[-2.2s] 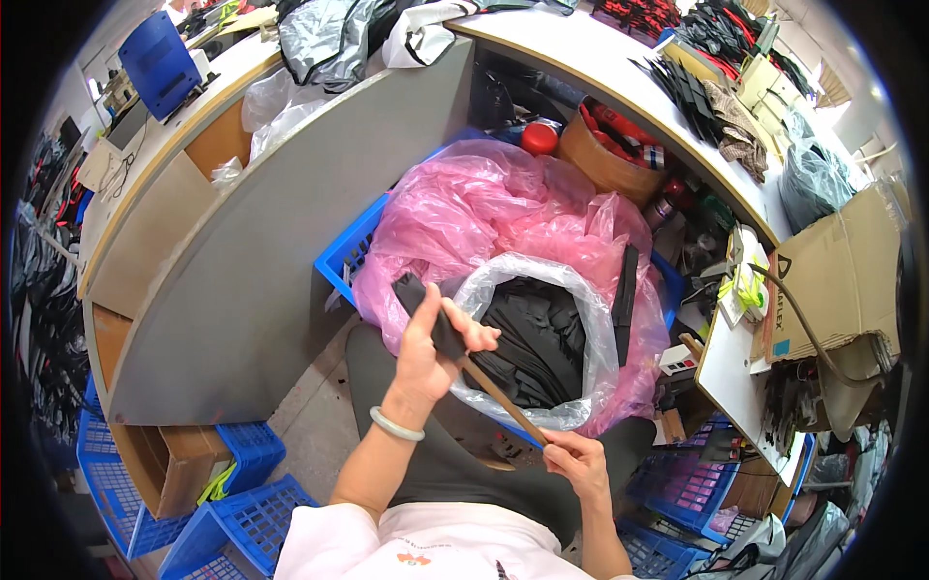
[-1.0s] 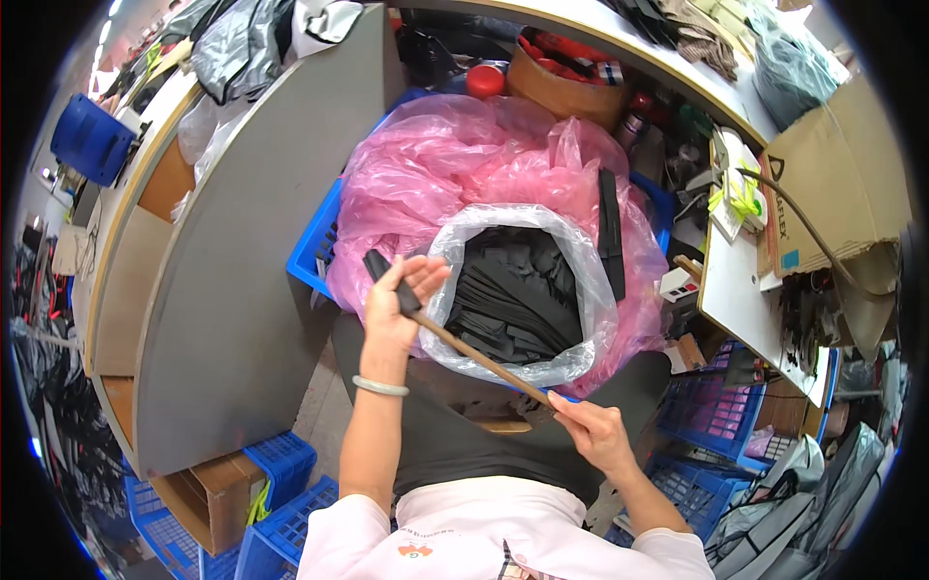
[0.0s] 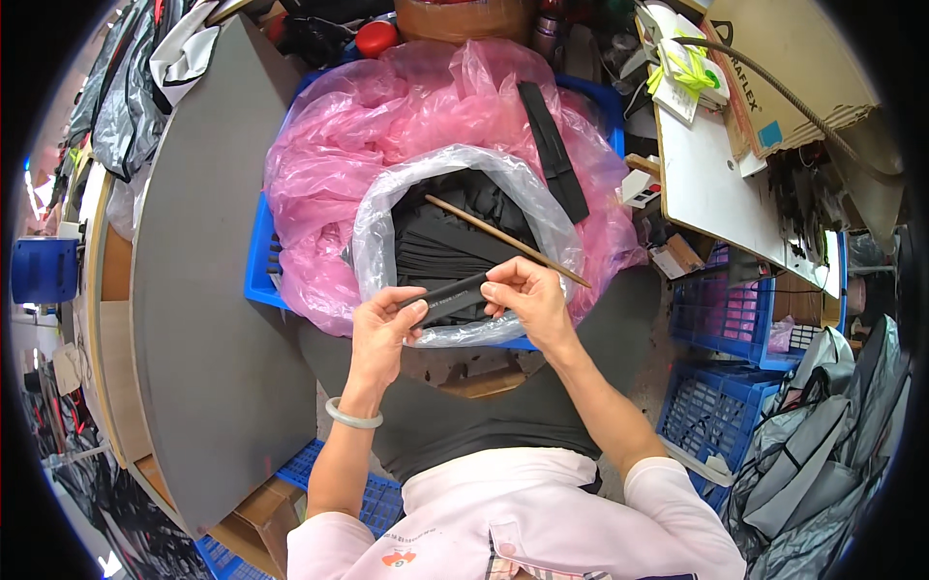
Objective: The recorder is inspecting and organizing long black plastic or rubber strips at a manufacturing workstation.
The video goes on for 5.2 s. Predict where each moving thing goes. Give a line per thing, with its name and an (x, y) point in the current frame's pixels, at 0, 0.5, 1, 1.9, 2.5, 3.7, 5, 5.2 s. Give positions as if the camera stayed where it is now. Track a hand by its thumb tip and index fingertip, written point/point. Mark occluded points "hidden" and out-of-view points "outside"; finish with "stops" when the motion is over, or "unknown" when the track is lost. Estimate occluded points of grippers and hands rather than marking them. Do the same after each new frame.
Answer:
short black fabric sleeve: (453, 297) (449, 263) (419, 334) (453, 298) (456, 277) (454, 316) (417, 314) (429, 305)
long black strap: hidden hidden hidden hidden (551, 172) (525, 325) (470, 345) (475, 345)
left hand: (429, 308)/(428, 293) (422, 244)/(449, 235) (410, 309)/(425, 303) (454, 274)/(458, 265) (454, 254)/(459, 245) (446, 285)/(448, 290) (404, 279)/(409, 280) (419, 267)/(422, 277)
right hand: (489, 286)/(491, 282) (502, 236)/(502, 237) (481, 257)/(483, 243) (476, 255)/(474, 238) (553, 169)/(560, 158) (537, 326)/(549, 327) (472, 413)/(476, 350) (479, 397)/(461, 334)

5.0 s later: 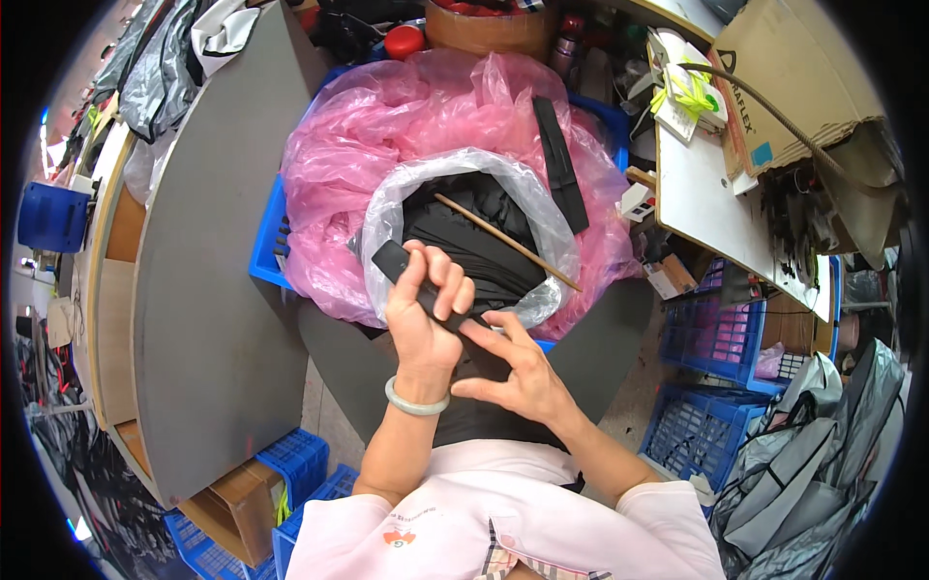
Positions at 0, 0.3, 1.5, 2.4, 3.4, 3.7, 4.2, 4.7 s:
short black fabric sleeve: (421, 287) (433, 281) (458, 307) (465, 350) (466, 349) (479, 369) (484, 327) (495, 296)
long black strap: (467, 322) (471, 325) (490, 356) (499, 353) (493, 348) (492, 316) (486, 303) (497, 281)
left hand: (413, 253)/(417, 254) (428, 244)/(429, 254) (496, 303)/(489, 295) (485, 360)/(465, 334) (485, 351)/(477, 334) (508, 377)/(515, 394) (498, 342)/(519, 349) (505, 321)/(518, 329)
right hand: (462, 390)/(472, 330) (470, 378)/(458, 315) (479, 365)/(479, 342) (492, 383)/(496, 335) (495, 366)/(485, 326) (496, 280)/(504, 285) (485, 290)/(491, 293) (498, 246)/(507, 262)

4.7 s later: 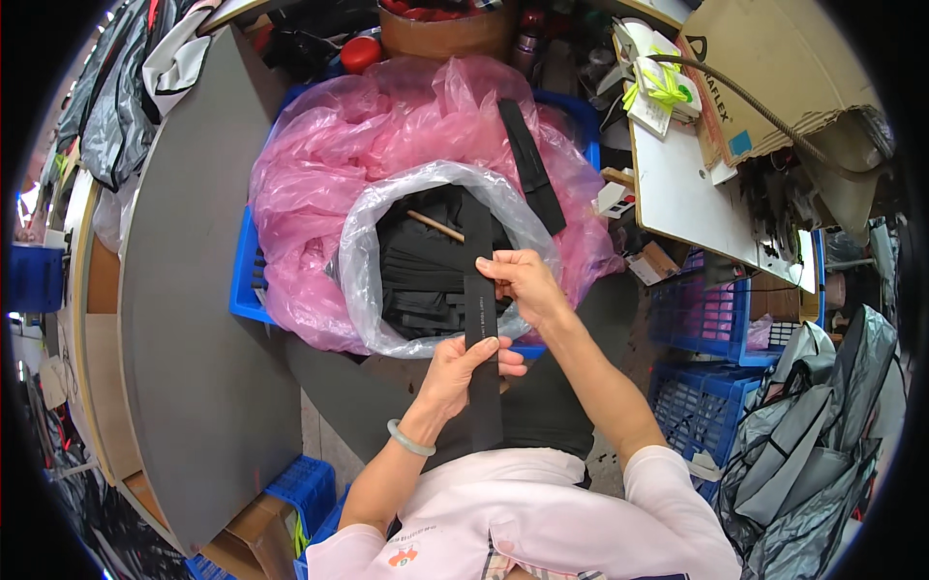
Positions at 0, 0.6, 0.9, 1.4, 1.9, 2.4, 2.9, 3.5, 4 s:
short black fabric sleeve: (480, 312) (516, 240) (539, 165) (526, 165) stops
long black strap: (480, 297) (516, 238) (537, 162) (526, 163) stops
short black fabric sleeve: hidden hidden hidden hidden (437, 318) (454, 341) (453, 321) (475, 312) (479, 317)
left hand: (494, 339)/(508, 344) (528, 261)/(535, 267) (497, 277)/(494, 270) (388, 327)/(391, 323) (411, 329)/(413, 316) (440, 338)/(436, 336) (441, 329)/(438, 342) (476, 344)/(446, 313) (477, 324)/(474, 323)
right hand: (478, 264)/(490, 279) (514, 205)/(517, 219) (533, 146)/(535, 141) (424, 320)/(420, 300) (442, 308)/(448, 310) (507, 323)/(501, 314) (496, 347)/(498, 316) (512, 315)/(509, 307) (493, 321)/(494, 309)

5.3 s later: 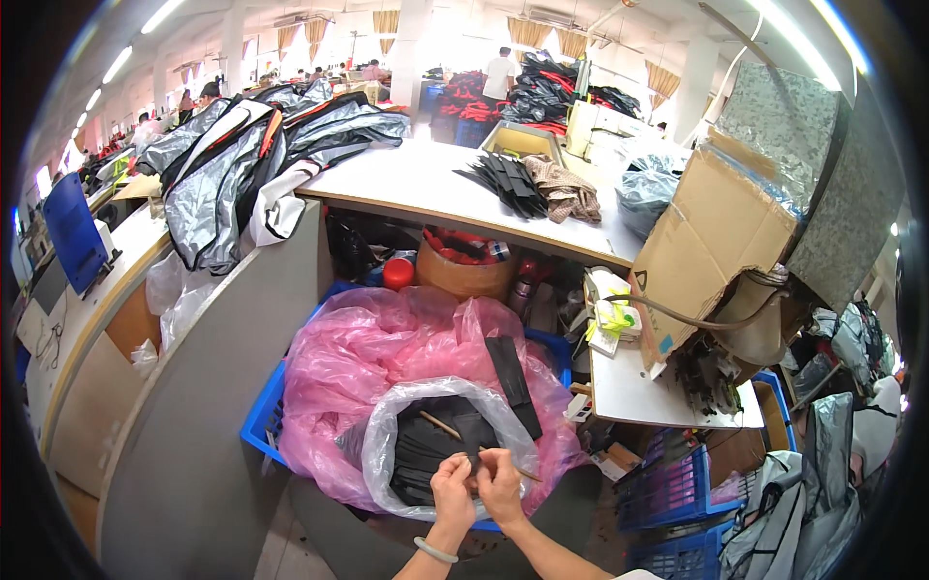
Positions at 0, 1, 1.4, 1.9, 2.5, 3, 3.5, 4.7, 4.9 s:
short black fabric sleeve: (473, 442) (466, 472) (479, 474) (469, 480) (455, 495) (457, 497) (454, 485) (468, 468) (471, 474)
left hand: (467, 462)/(472, 459) (455, 466)/(461, 470) (475, 470)/(474, 481) (461, 468)/(460, 485) (449, 483)/(450, 490) (446, 491)/(446, 502) (449, 488)/(453, 479) (448, 484)/(457, 467) (441, 485)/(452, 465)
right hand: (485, 463)/(490, 454) (480, 477)/(485, 458) (488, 469)/(488, 456) (472, 481)/(470, 459) (466, 493)/(457, 470) (472, 503)/(455, 482) (469, 483)/(468, 475) (495, 461)/(500, 453) (499, 468)/(499, 469)

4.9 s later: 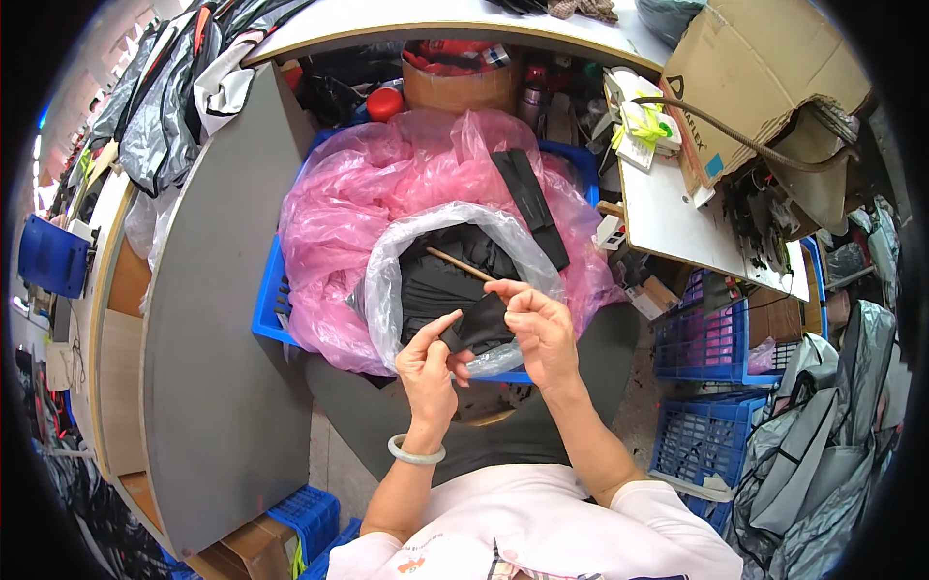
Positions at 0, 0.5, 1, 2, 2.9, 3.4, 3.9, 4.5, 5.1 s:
short black fabric sleeve: (476, 325) (459, 332) (464, 339) (443, 347) (452, 362) (423, 337) (427, 348) (431, 360) (434, 342)
left hand: (443, 341)/(454, 315) (429, 307)/(444, 290) (433, 302)/(455, 322) (421, 303)/(438, 325) (440, 327)/(434, 310) (455, 325)/(457, 308) (407, 307)/(444, 332) (438, 331)/(452, 355) (414, 303)/(422, 334)
right hand: (509, 315)/(509, 317) (468, 357)/(459, 357) (466, 363)/(454, 364) (438, 358)/(445, 372) (462, 379)/(465, 388) (452, 379)/(439, 360) (454, 365)/(437, 362) (454, 381)/(439, 364) (452, 369)/(441, 349)

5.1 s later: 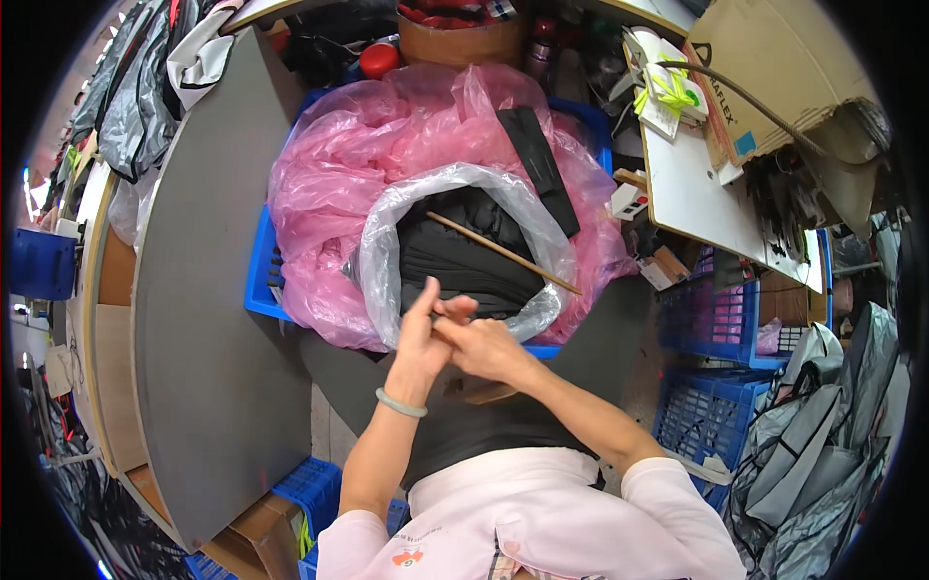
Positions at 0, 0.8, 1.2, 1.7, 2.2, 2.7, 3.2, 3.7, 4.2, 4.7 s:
wooden stick: (502, 252) (460, 327) (422, 327) (408, 306) (381, 269) (413, 284) (507, 257) stops
short black fabric sleeve: (438, 319) (368, 277) (338, 257) (282, 261) (307, 270) (365, 257) (421, 284) (493, 332) (477, 365) (456, 349)
left hand: (417, 277)/(426, 311) (349, 253)/(380, 262) (357, 245)/(375, 285) (335, 243)/(344, 297) (298, 279)/(381, 290) (348, 253)/(366, 251) (421, 285)/(421, 279) (478, 312)/(516, 331) (493, 341)/(512, 343) (447, 310)/(473, 323)
right hand: (457, 347)/(446, 326) (560, 371)/(545, 352) (495, 385)/(480, 362) (494, 361)/(474, 336) (471, 359)/(453, 332) (487, 358)/(477, 332) (548, 283)/(546, 268) (495, 280)/(499, 286) (472, 316)/(475, 318) (547, 168)/(546, 168)

